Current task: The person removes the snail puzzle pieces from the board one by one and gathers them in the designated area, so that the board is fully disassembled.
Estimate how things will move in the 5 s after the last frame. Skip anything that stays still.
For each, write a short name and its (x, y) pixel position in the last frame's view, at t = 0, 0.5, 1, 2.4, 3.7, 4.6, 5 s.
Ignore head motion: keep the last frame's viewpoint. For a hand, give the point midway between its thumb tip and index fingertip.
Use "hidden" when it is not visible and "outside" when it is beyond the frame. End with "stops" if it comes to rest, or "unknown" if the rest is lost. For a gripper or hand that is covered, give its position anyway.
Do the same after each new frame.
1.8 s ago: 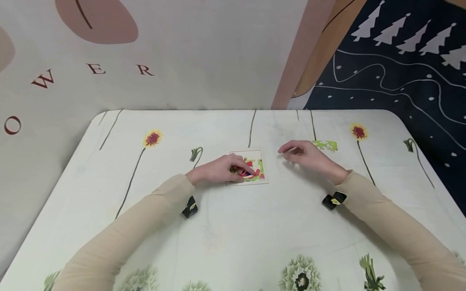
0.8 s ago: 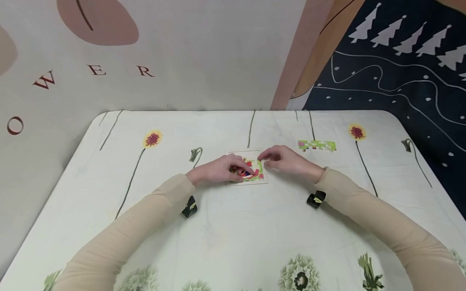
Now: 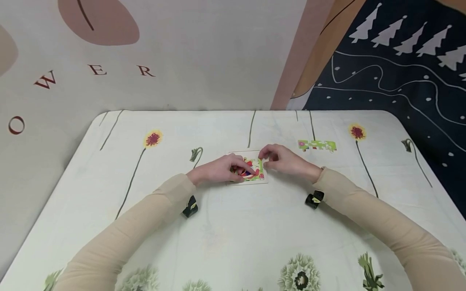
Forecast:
green and white puzzle piece with a red spot: (257, 164) (257, 164) (257, 163) (284, 160) (321, 158) (332, 157) (331, 157)
right hand: (256, 162) (255, 162) (257, 159) (284, 156) (320, 154) (332, 151) (332, 152)

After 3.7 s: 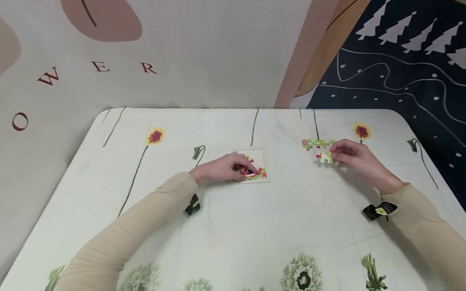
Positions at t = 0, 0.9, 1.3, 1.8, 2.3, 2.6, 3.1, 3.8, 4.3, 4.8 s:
green and white puzzle piece with a red spot: (325, 158) (336, 157) stops
left hand: (245, 177) (245, 177) (245, 177) (245, 177) (245, 177) (245, 177) (239, 175) (233, 176) stops
right hand: (324, 153) (336, 150) (336, 151) (336, 152) (335, 150) (330, 149) (319, 149) (298, 150) (283, 152) (266, 155)

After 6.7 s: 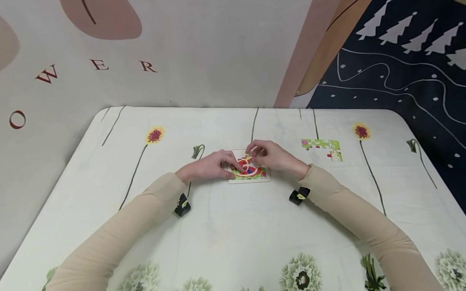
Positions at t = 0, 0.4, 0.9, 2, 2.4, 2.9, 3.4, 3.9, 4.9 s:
red and yellow snail shell puzzle piece: (248, 162) (248, 162) (255, 160) (282, 160) (295, 160) (311, 161) (320, 158) (324, 155) (322, 154)
right hand: (244, 158) (245, 155) (251, 153) (277, 152) (289, 152) (306, 152) (316, 150) (318, 148) (320, 152)

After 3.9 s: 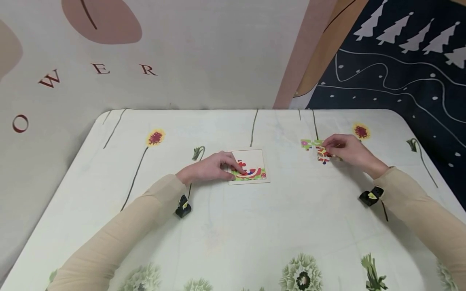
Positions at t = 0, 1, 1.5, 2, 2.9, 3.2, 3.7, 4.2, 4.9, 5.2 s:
right hand: (318, 148) (320, 152) (319, 152) (318, 151) (280, 151) (267, 154) (250, 160) (238, 163) stops

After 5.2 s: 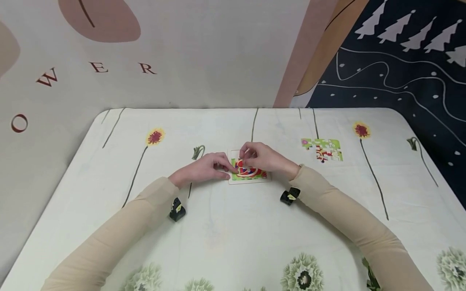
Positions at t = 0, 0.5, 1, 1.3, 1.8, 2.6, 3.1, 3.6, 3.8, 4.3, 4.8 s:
green and red puzzle edge piece: (239, 163) (240, 162) (245, 163) (252, 161) (264, 159) (282, 158) (294, 155) (305, 152) (308, 152) stops
right hand: (235, 161) (236, 158) (242, 158) (248, 157) (262, 155) (280, 153) (291, 150) (302, 148) stops

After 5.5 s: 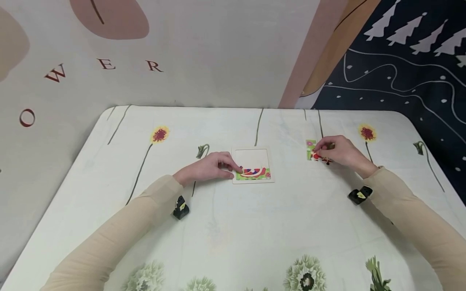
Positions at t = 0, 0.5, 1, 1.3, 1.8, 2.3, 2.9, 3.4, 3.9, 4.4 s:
green and pink puzzle corner piece: (264, 174) (264, 174) (264, 174) (264, 174) (264, 174) (265, 173) (265, 173) (266, 174) (275, 171) (289, 170)
left hand: (230, 175) (231, 175) (236, 176) (242, 175) stops
right hand: (309, 151) (298, 155) (283, 161) (274, 166) (264, 169) (263, 168) (262, 167) (263, 166) (273, 164) (285, 163)

